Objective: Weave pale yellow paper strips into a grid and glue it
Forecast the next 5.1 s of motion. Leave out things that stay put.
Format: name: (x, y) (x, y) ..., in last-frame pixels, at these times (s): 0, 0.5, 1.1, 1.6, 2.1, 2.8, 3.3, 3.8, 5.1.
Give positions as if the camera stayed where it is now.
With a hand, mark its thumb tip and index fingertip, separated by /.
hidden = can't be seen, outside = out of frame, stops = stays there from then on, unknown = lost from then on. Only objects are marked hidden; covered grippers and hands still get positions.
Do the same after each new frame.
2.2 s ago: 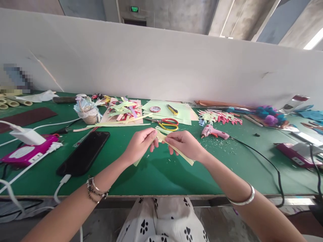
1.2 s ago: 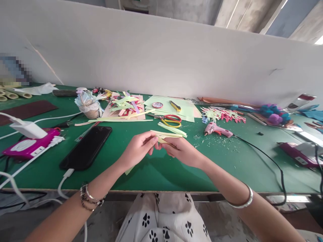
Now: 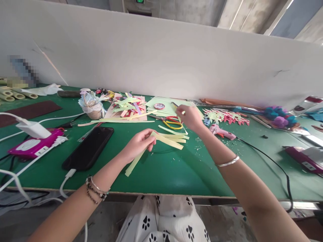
pale yellow and green paper strip weave: (154, 136) (146, 127) (148, 132) (153, 136) (154, 138) (165, 136) (172, 137) (170, 132) (171, 128)
folded pale green paper strip: (178, 123) (206, 111) (181, 148) (173, 149) (166, 141) (196, 127) (190, 131) (191, 130) (185, 134)
left hand: (157, 135)/(158, 136) (146, 125)/(146, 125) (149, 127)/(153, 129) (153, 129)/(154, 134) (151, 134)/(155, 136) (165, 131)/(165, 137) (172, 133)/(170, 141) (172, 129)/(170, 136) (175, 127)/(174, 128)
right hand: (178, 112)/(176, 115) (203, 107)/(205, 110) (173, 134)/(170, 135) (171, 137)/(170, 136) (173, 136)/(170, 137) (182, 123)/(182, 124) (179, 127)/(178, 127) (181, 124)/(177, 130) (177, 130)/(183, 136)

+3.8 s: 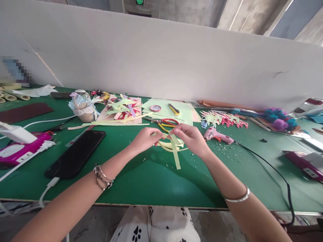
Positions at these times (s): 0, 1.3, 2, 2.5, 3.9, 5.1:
pale yellow and green paper strip weave: (164, 138) (164, 134) (162, 135) (159, 136) (158, 136) (158, 133)
folded pale green paper strip: (174, 145) (168, 145) (159, 146) (157, 147) (161, 146) (148, 149)
left hand: (165, 134)/(164, 141) (168, 132)/(167, 134) (166, 133)/(164, 136) (163, 134)/(160, 136) (162, 138)/(163, 129) (161, 132)/(160, 128)
right hand: (173, 130)/(170, 135) (170, 135)/(177, 142) (171, 135)/(171, 139) (169, 135)/(172, 140) (167, 137)/(165, 133) (167, 131)/(171, 138)

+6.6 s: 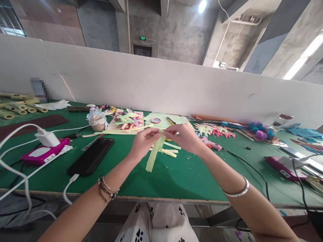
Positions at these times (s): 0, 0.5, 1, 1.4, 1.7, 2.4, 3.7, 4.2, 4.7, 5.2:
pale yellow and green paper strip weave: (160, 138) (162, 140) (162, 140) (163, 139) (164, 139) (164, 140) (161, 140) (145, 131) (151, 132) (153, 135)
folded pale green paper strip: (154, 153) (159, 155) (161, 152) (163, 148) (163, 151) (162, 154) (159, 154) (148, 148) (157, 145) (156, 147)
folded pale green paper strip: (173, 145) (173, 145) (173, 145) (173, 145) (173, 145) (173, 145) (173, 145) (167, 143) (168, 138) (169, 131)
left hand: (163, 134)/(161, 131) (163, 134)/(164, 136) (164, 137)/(165, 136) (165, 137)/(165, 136) (166, 134)/(166, 136) (167, 135)/(165, 137) (164, 136)/(162, 138) (143, 129)/(140, 130) (151, 131)/(149, 132) (151, 132)/(150, 134)
right hand: (165, 133)/(163, 139) (164, 136)/(167, 143) (165, 136)/(165, 141) (166, 136)/(166, 139) (166, 134)/(166, 137) (168, 135)/(168, 141) (169, 132)/(172, 139) (175, 145)/(175, 142) (178, 143)/(173, 141) (179, 136)/(177, 133)

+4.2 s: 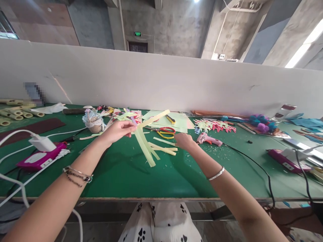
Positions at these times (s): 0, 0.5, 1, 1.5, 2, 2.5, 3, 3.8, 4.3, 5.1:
pale yellow and green paper strip weave: (141, 131) (148, 131) (150, 134) (148, 124) (147, 116) (148, 113) (151, 112) (151, 112) (154, 116) (160, 117)
folded pale green paper strip: (145, 148) (155, 145) (153, 147) (141, 135) (139, 126) (141, 121) (144, 123) (144, 124) (149, 129) (156, 128)
folded pale green paper strip: (166, 141) (166, 137) (167, 130) (166, 134) (168, 105) (187, 98) (188, 98) (182, 101) (166, 114) (164, 119)
left hand: (139, 129)/(137, 129) (148, 130)/(146, 131) (147, 131)/(147, 134) (146, 120)/(145, 124) (147, 111)/(146, 115) (148, 109)/(146, 112) (148, 108)/(148, 111) (149, 108)/(149, 111) (155, 111)/(154, 114) (162, 112)/(162, 116)
right hand: (174, 143)/(174, 140) (177, 141)/(172, 139) (178, 133)/(175, 131) (177, 128)/(174, 126) (182, 107)/(177, 105) (201, 93)/(195, 92) (203, 92)/(198, 88) (192, 97)/(187, 95) (173, 113)/(168, 106) (171, 111)/(166, 111)

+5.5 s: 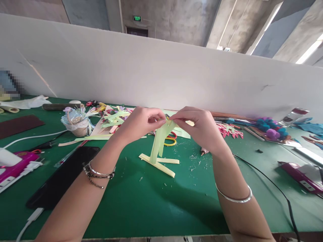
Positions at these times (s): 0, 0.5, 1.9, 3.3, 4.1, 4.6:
pale yellow and green paper strip weave: (163, 128) (164, 129) (164, 132) (156, 136) (129, 179) (128, 186)
folded pale green paper strip: (156, 145) (157, 144) (165, 139) (162, 148) (141, 183) (140, 189)
folded pale green paper strip: (166, 133) (165, 134) (172, 140) (172, 147) (143, 177) (142, 180)
pair of pale yellow paper strips: (160, 164) (160, 164) (160, 164) hidden (155, 163) (156, 158)
left hand: (167, 121)/(165, 124) (168, 121)/(165, 124) (168, 125)/(166, 128) (153, 135)/(149, 137) (124, 174)/(119, 175) (119, 188)/(115, 179)
right hand: (177, 120)/(169, 121) (176, 121)/(172, 123) (170, 122)/(169, 125) (185, 113)/(176, 116) (156, 167)/(157, 160) (164, 161)/(161, 156)

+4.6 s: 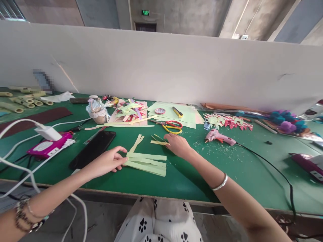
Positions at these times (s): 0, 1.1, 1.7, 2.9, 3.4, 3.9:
pale yellow and green paper strip weave: (137, 160) (139, 160) (144, 160) (149, 161) stops
folded pale green paper strip: (147, 163) (145, 163) (149, 162) (154, 163) stops
folded pale green paper strip: (148, 157) (140, 157) (145, 155) (150, 157) stops
left hand: (130, 159)/(127, 155) (128, 171)/(130, 153) (141, 165)/(142, 151) (145, 182)/(151, 163) (145, 199)/(152, 168) (140, 203)/(152, 172)
right hand: (168, 144)/(165, 140) (150, 172)/(149, 160) (154, 170)/(150, 160) (161, 167)/(158, 160) (161, 171)/(157, 168) (160, 167)/(160, 171)

